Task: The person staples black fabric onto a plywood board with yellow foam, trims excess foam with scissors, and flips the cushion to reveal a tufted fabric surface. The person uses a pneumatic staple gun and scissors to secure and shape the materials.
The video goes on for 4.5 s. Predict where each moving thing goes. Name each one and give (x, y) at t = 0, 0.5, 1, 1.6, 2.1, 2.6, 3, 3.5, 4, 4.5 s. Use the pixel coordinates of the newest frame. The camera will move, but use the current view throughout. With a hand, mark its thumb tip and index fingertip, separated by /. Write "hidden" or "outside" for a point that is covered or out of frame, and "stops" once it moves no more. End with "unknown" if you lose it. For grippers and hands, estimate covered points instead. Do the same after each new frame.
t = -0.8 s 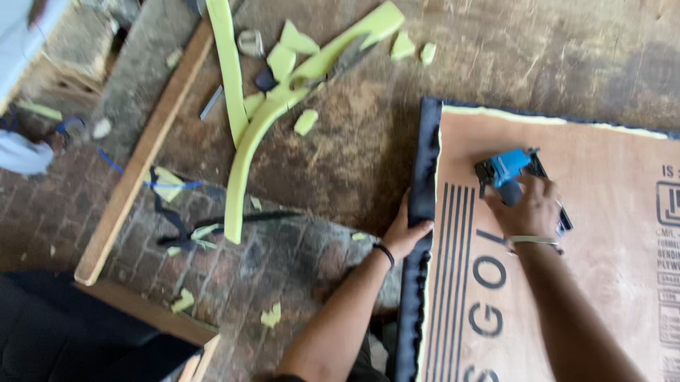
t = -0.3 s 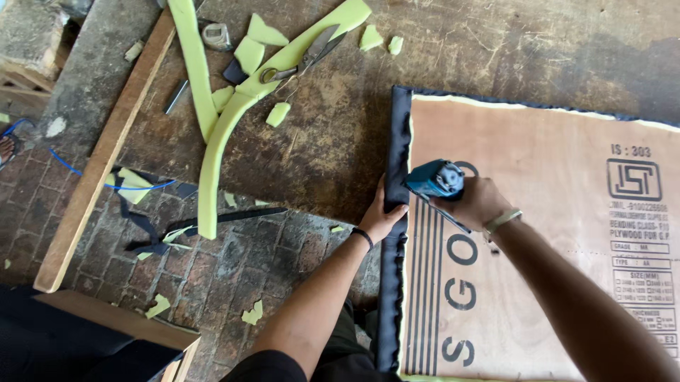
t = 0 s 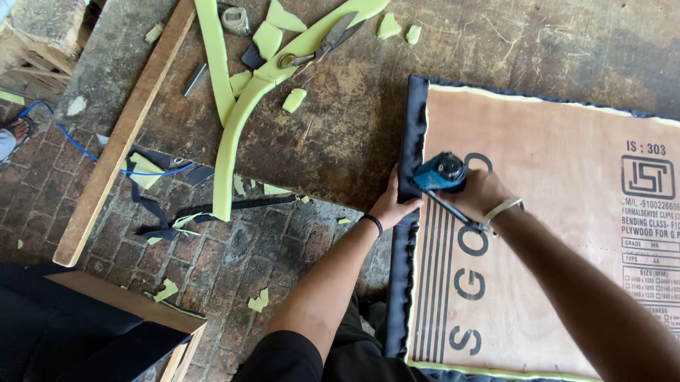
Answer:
blue pneumatic staple gun: (442, 180) (441, 209) (461, 221) (445, 196) (450, 120) (442, 115) (474, 221) (432, 237) (455, 256) outside
plywood board upholstered in dark fabric: (584, 239) (584, 239) (584, 239) (584, 239) (584, 239) (584, 239) (584, 239) (584, 239) (584, 239) outside
left hand: (423, 205)/(395, 163) (417, 247)/(391, 179) (415, 257)/(394, 189) (409, 260)/(400, 242) (410, 259)/(398, 242) (406, 275)/(392, 220) (399, 260)/(386, 251) (368, 231)/(383, 248) (377, 235)/(379, 246) (520, 342)/(531, 317)
right hand: (437, 194)/(454, 193) (438, 225)/(456, 223) (451, 234)/(465, 240) (435, 207)/(447, 212) (443, 135)/(456, 144) (432, 130)/(443, 140) (463, 230)/(479, 240) (425, 253)/(449, 258) (447, 274)/(466, 274) outside

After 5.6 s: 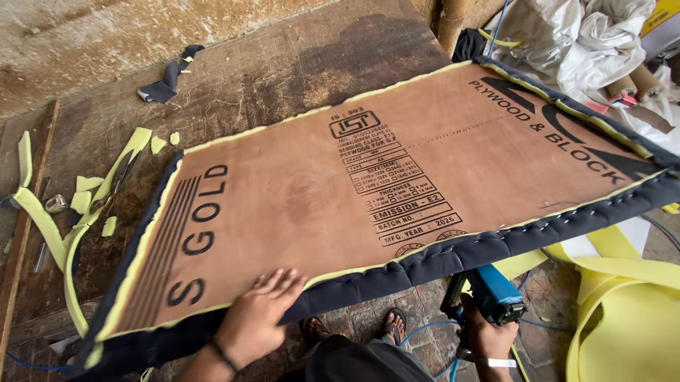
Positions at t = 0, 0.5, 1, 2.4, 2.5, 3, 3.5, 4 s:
blue pneumatic staple gun: (487, 299) (397, 242) (362, 215) (365, 150) (368, 148) (372, 167) (333, 215) (273, 279)
plywood board upholstered in dark fabric: (388, 186) (268, 152) (308, 127) (297, 92) (301, 92) (295, 96) (294, 102) (294, 102)
left hand: (274, 321)/(302, 276) (6, 149)/(22, 98) (146, 51)/(139, 40) (250, 168)/(233, 155) (247, 170)/(230, 158) (230, 153)/(224, 155) (233, 149)/(224, 142) (254, 284)/(278, 256)
right hand: (468, 301)/(474, 300) (378, 258)/(389, 246) (346, 222)/(354, 233) (361, 165)/(372, 153) (364, 163)/(371, 155) (366, 190)/(376, 159) (326, 240)/(341, 207) (284, 303)/(291, 269)

